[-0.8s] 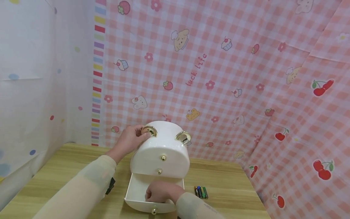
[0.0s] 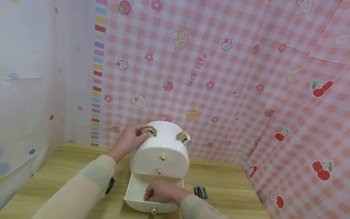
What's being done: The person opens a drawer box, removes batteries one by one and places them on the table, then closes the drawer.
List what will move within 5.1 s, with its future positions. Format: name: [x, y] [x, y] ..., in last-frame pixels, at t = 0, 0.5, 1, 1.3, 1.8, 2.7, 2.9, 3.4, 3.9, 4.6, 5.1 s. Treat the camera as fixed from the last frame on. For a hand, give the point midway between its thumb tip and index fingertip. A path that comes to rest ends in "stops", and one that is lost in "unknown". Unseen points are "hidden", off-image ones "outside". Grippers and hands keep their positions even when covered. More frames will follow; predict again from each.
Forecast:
blue battery: hidden [151, 196] [152, 196] [150, 195] [145, 194] [210, 207] [208, 209] [206, 210] stops
right hand: [148, 197] [150, 195] [151, 195] [149, 195] [146, 190] [207, 202] [205, 206] [203, 206] stops

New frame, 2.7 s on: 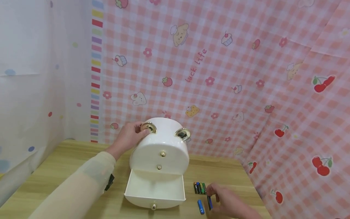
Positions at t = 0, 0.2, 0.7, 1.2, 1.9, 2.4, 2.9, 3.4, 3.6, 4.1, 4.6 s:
blue battery: [209, 203] [208, 205] [205, 206] stops
right hand: [207, 198] [204, 202] [203, 202] [201, 202] [200, 203] [200, 204] [199, 204] [199, 204] [199, 201] [191, 197] [173, 211]

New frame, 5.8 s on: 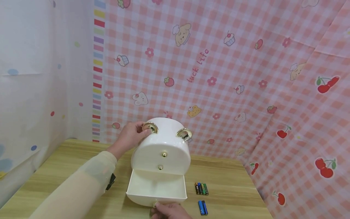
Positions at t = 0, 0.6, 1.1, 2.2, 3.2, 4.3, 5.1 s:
white drawer with gold knob: [156, 192] [156, 191] [157, 189] [157, 188] [157, 184] [157, 182] [157, 181]
right hand: [153, 203] [154, 200] [154, 198] [154, 197] [154, 191] [155, 188] [155, 185]

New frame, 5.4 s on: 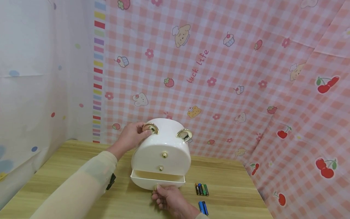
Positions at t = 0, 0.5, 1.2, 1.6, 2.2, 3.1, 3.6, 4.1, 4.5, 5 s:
right hand: [155, 186] [155, 184] [155, 181] stops

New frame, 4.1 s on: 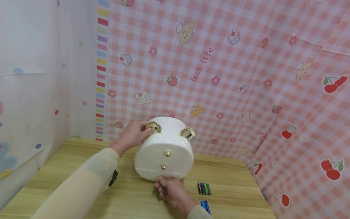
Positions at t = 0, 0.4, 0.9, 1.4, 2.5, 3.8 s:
right hand: [158, 175] [158, 176] [158, 178] [161, 186] [184, 185] unknown

